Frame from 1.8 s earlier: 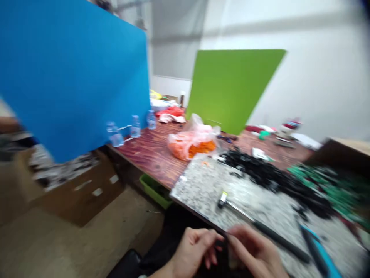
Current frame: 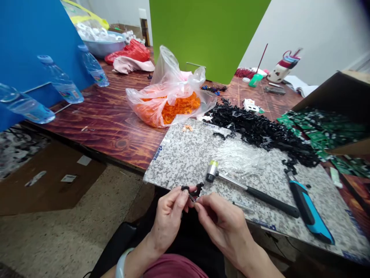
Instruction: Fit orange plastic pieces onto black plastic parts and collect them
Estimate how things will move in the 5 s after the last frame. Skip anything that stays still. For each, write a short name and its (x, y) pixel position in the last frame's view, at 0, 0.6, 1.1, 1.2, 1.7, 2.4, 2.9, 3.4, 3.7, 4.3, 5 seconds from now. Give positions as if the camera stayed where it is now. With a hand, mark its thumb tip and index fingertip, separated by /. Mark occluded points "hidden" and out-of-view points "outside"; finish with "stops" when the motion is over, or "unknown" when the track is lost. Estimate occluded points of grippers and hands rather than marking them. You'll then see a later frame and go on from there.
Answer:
black plastic part: (194, 191) (190, 192) (191, 195) (191, 194) (190, 196) (191, 206) (189, 218) (188, 221) (187, 219) (186, 219) (186, 222)
thin metal pin: (192, 198) (189, 198) (189, 202) (189, 202) (188, 202) (188, 215) (188, 224) (190, 227) (190, 227) (192, 228) (191, 230)
left hand: (187, 191)/(198, 195) (183, 193)/(195, 191) (186, 197)/(196, 196) (187, 197)/(196, 199) (185, 195)/(193, 202) (187, 210)/(185, 228) (186, 215)/(190, 224) (191, 221)/(188, 238) (193, 221)/(187, 237) (192, 220)/(184, 234) (184, 226)/(185, 242)
right hand: (199, 208)/(196, 215) (194, 205)/(194, 216) (193, 207)/(194, 219) (193, 207)/(194, 219) (193, 206)/(193, 200) (196, 218)/(193, 214) (194, 232)/(197, 223) (195, 233)/(194, 230) (196, 231)/(193, 231) (191, 245)/(194, 226) (192, 233)/(193, 236)

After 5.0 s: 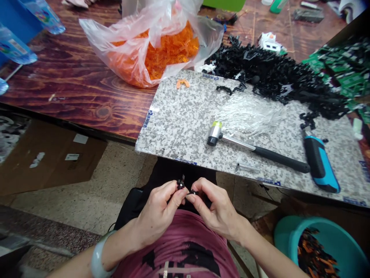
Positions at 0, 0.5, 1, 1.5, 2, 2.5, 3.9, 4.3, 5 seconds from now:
black plastic part: (184, 187) (186, 185) (185, 184) (183, 183) (185, 183) (188, 181) (187, 179) (186, 180) (186, 199)
thin metal pin: (190, 193) (189, 193) (188, 192) (186, 191) (186, 191) (187, 188) (187, 187) (187, 188) (184, 200)
left hand: (183, 191)/(185, 204) (186, 185)/(182, 199) (185, 185)/(183, 197) (185, 182)/(182, 196) (185, 183)/(186, 195) (187, 180)/(194, 186) (187, 178)/(194, 182) (184, 183)/(190, 191) (183, 203)/(185, 216)
right hand: (192, 197)/(193, 199) (188, 196)/(191, 193) (190, 196)/(192, 181) (193, 195)/(188, 195) (193, 196)/(190, 197) (194, 194)/(190, 194) (194, 194)/(191, 195) (194, 190)/(193, 193) (193, 204)/(196, 202)

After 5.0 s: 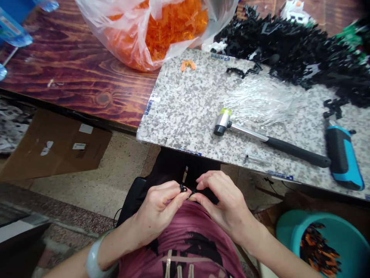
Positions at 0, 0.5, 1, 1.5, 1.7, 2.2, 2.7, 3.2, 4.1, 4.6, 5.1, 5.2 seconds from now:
black plastic part: (188, 189) (186, 191) (185, 189) (183, 188) (183, 182) (182, 177) (180, 178) (192, 181) (160, 128) (177, 138) (187, 141) (188, 141)
orange plastic piece: (188, 64) (188, 64) (188, 64) (188, 64) (188, 64) (188, 64) (188, 64) (188, 64) (190, 106) (191, 145) (188, 147) (188, 147)
thin metal pin: (187, 190) (185, 197) (183, 196) (182, 196) (185, 190) hidden hidden hidden hidden hidden hidden hidden
left hand: (186, 193)/(188, 207) (185, 191)/(177, 208) (184, 188)/(177, 205) (182, 190)/(174, 207) (178, 180)/(183, 183) (179, 182)/(188, 185) (176, 184)/(182, 191) (186, 185)/(199, 200) (139, 122)/(166, 140) (159, 136)/(181, 151) (179, 152)/(192, 163) (182, 152)/(193, 163)
right hand: (196, 194)/(199, 192) (190, 197)/(190, 194) (188, 196)/(189, 193) (183, 196)/(189, 200) (183, 191)/(189, 194) (176, 194)/(182, 190) (183, 182)/(180, 184) (201, 180)/(195, 188) (186, 67)/(187, 66) (202, 141)/(196, 141) (203, 146)/(195, 142) (203, 146)/(195, 141)

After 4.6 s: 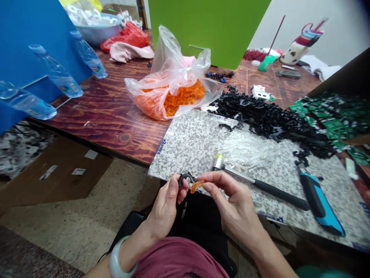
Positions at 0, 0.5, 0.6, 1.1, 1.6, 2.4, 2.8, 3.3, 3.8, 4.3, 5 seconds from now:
black plastic part: (186, 178) (194, 182) (195, 182) (192, 183) (191, 184) (193, 198) (193, 200) (192, 203) (194, 204) (194, 208) (195, 208)
orange plastic piece: (197, 185) (194, 186) (194, 186) (193, 186) (191, 188) (192, 202) (191, 204) (191, 207) (193, 208) (193, 212) (194, 213)
left hand: (174, 177)/(188, 188) (189, 191)/(197, 201) (191, 191)/(198, 200) (192, 192)/(195, 201) (189, 193)/(194, 202) (190, 204)/(191, 217) (188, 207)/(190, 221) (188, 209)/(190, 222) (189, 212)/(190, 225) (189, 215)/(190, 230) (189, 217)/(190, 230)
right hand: (206, 183)/(201, 183) (206, 187)/(200, 183) (206, 186)/(200, 182) (204, 188)/(198, 184) (202, 191)/(196, 185) (199, 202)/(194, 200) (199, 204)/(195, 206) (199, 207)/(194, 208) (196, 212)/(195, 210) (197, 214)/(195, 215) (195, 215)/(194, 214)

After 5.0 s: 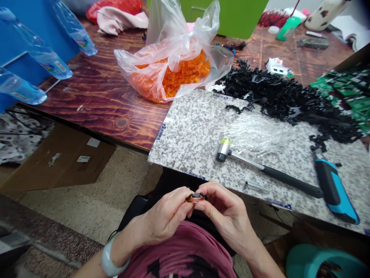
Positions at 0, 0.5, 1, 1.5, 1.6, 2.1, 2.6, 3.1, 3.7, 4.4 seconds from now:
black plastic part: (197, 195) (195, 198) (195, 199) (192, 196) (192, 196) (192, 198) (192, 202) (193, 200) (190, 202) (186, 184)
orange plastic piece: (195, 200) (194, 202) (193, 203) (191, 200) (191, 200) (192, 203) (191, 207) (193, 205) (194, 205) (188, 180)
left hand: (190, 204)/(191, 217) (190, 206)/(190, 218) (190, 208)/(190, 219) (187, 204)/(188, 217) (187, 205)/(188, 217) (186, 206)/(189, 218) (188, 209)/(190, 221) (188, 207)/(190, 216) (188, 213)/(194, 206) (183, 183)/(185, 189)
right hand: (197, 203)/(196, 202) (195, 205)/(195, 205) (195, 206)/(195, 206) (195, 207)/(195, 197) (197, 206)/(195, 201) (197, 206)/(193, 204) (196, 210)/(194, 210) (197, 209)/(195, 208) (201, 210)/(197, 205) (243, 163)/(246, 158)

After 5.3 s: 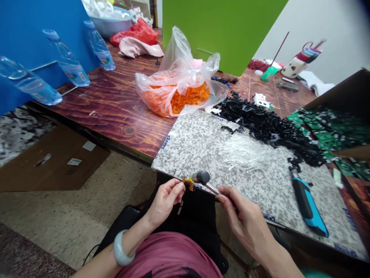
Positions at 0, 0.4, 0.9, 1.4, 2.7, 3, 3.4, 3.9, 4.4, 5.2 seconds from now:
black plastic part: (187, 185) (187, 186) (187, 184) (192, 199) (189, 187) (189, 193) (196, 199) (204, 204) (240, 221) hidden
orange plastic piece: (188, 182) (189, 183) (188, 182) (195, 201) (190, 185) (194, 194) (200, 201) (205, 209) (237, 221) hidden
small mallet with yellow tip: (231, 201) (237, 206) (241, 194) (240, 179) (249, 191) (249, 181) stops
left hand: (186, 183)/(186, 192) (186, 183)/(185, 192) (185, 185)/(186, 192) (188, 204)/(194, 201) (187, 188)/(189, 190) (188, 199)/(192, 195) (193, 205)/(198, 201) (198, 209)/(205, 200) (197, 209)/(203, 202) unknown
right hand: (224, 199)/(219, 196) (228, 203)/(222, 195) (224, 186)/(219, 178) (224, 174)/(221, 168) (236, 184)/(230, 179) (231, 174)/(229, 170) (209, 209)/(206, 197) (215, 214)/(212, 212) (247, 229)/(244, 226) (284, 137)/(284, 139)

